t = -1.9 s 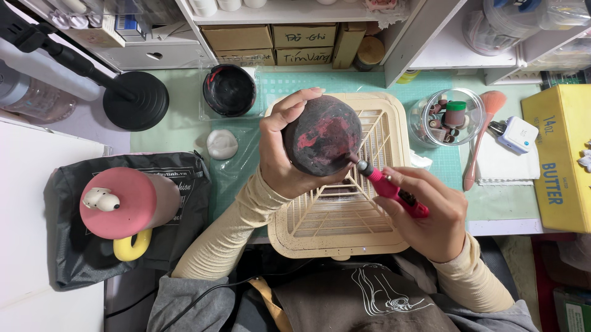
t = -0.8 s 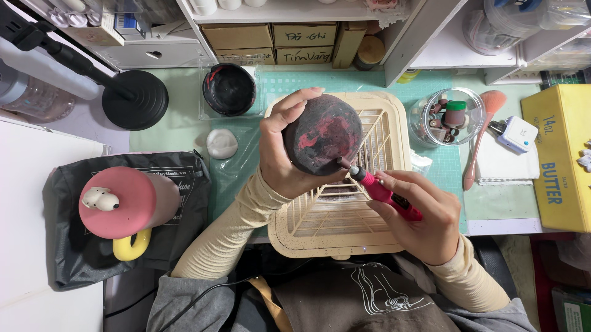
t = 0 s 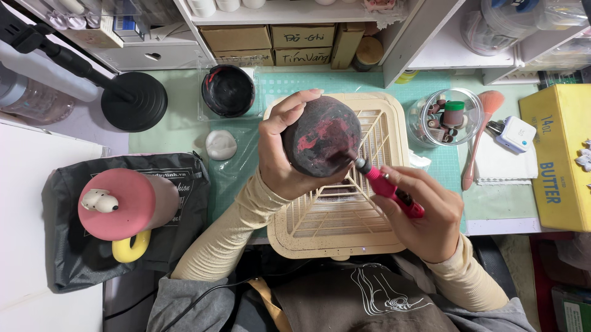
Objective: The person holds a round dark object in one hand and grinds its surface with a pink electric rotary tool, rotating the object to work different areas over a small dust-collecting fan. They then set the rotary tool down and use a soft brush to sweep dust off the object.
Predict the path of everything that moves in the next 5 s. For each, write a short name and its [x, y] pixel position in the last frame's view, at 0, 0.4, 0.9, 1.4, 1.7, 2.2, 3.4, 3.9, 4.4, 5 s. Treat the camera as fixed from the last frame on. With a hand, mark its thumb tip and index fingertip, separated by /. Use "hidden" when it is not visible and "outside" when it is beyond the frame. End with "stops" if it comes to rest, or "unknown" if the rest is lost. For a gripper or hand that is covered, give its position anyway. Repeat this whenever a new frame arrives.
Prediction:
pink electric rotary tool: [384, 185] [375, 194] [382, 188] [387, 183] [389, 181] [381, 187] [384, 183] [386, 180] [386, 179] [381, 187]
right hand: [377, 197]/[388, 167] [369, 207]/[376, 177] [375, 199]/[384, 171] [378, 195]/[389, 169] [379, 193]/[391, 165] [373, 198]/[386, 172] [374, 196]/[386, 166] [376, 192]/[388, 161] [373, 192]/[387, 163] [373, 198]/[383, 170]

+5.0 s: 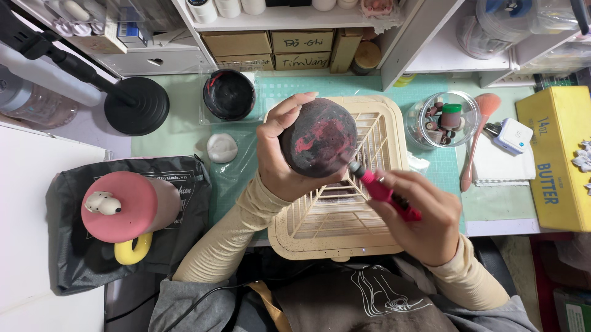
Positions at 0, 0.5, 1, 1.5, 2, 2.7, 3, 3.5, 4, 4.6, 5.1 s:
pink electric rotary tool: [380, 189] [382, 183] [381, 184] [372, 189] [367, 193] [370, 187] [375, 183] [373, 185] [376, 181] [365, 193] [371, 191]
right hand: [372, 199]/[382, 171] [372, 194]/[384, 165] [373, 197]/[382, 167] [364, 201]/[374, 173] [362, 207]/[370, 176] [363, 198]/[375, 173] [369, 195]/[379, 166] [367, 196]/[376, 169] [368, 194]/[380, 165] [361, 208]/[370, 177] [364, 202]/[375, 176]

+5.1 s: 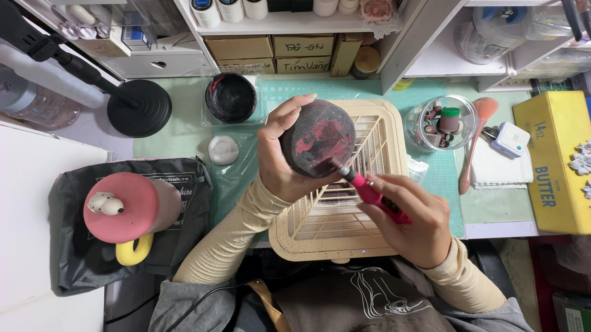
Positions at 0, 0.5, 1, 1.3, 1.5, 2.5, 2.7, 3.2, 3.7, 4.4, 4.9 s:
pink electric rotary tool: [370, 193] [384, 180] [381, 181] [369, 194] [375, 188] [379, 188] [385, 183] [385, 182] [380, 188] [398, 172] [407, 172]
left hand: [349, 172]/[293, 110] [351, 167]/[295, 113] [350, 168]/[294, 111] [350, 174]/[294, 112] [350, 171]/[294, 112] [350, 170]/[293, 110] [351, 165]/[294, 111] [351, 167]/[293, 110] [349, 172]/[298, 113] [351, 175]/[315, 106] [330, 177]/[314, 94]
right hand: [364, 204]/[374, 178] [373, 194]/[385, 163] [372, 194]/[384, 165] [365, 201]/[375, 174] [368, 200]/[378, 170] [372, 199]/[383, 171] [374, 195]/[386, 166] [376, 196]/[385, 166] [373, 200]/[382, 172] [391, 186]/[401, 159] [402, 183]/[409, 156]

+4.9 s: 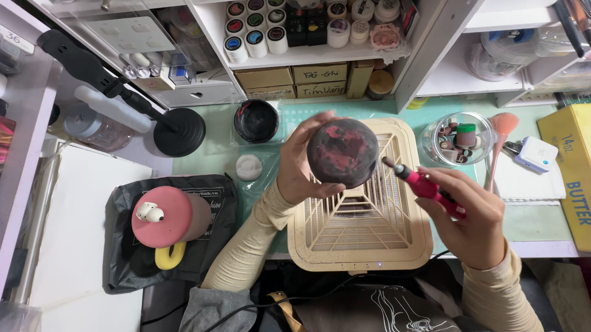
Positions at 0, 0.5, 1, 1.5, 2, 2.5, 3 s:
round dark object with red patches: [343, 153] [339, 163] [337, 165] [334, 167] [332, 167] [327, 168] [291, 166]
pink electric rotary tool: [425, 187] [418, 191] [405, 198] [405, 197] [401, 204] [391, 207] [355, 198]
left hand: [346, 191]/[330, 114] [336, 203]/[339, 123] [335, 205]/[336, 126] [329, 205]/[335, 126] [323, 204]/[332, 129] [319, 206]/[325, 129] [289, 202]/[284, 129]
right hand: [421, 198]/[426, 170] [414, 203]/[419, 175] [403, 209]/[406, 184] [402, 210]/[405, 183] [398, 216]/[402, 189] [389, 221]/[392, 192] [359, 218]/[362, 187]

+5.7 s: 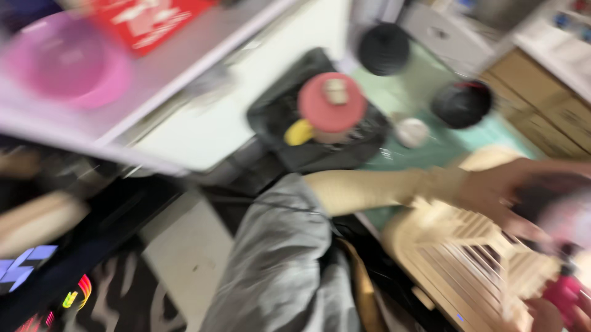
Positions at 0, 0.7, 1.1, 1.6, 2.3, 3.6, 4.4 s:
round dark object with red patches: [559, 208] [510, 213] [496, 208] [493, 208] [493, 208] [495, 207] [508, 206]
pink electric rotary tool: [563, 290] [502, 298] [498, 291] [505, 289] [487, 292] [482, 294] [500, 296]
left hand: [539, 240]/outside [471, 236]/[554, 179] [457, 229]/[536, 175] [458, 230]/[534, 176] [456, 231]/[533, 174] [458, 233]/[527, 179] [470, 234]/[542, 178]
right hand: [548, 294]/[581, 292] [485, 299]/[521, 290] [479, 294]/[517, 283] [482, 293]/[520, 281] [475, 293]/[511, 282] [473, 295]/[507, 285] [488, 304]/[520, 292]

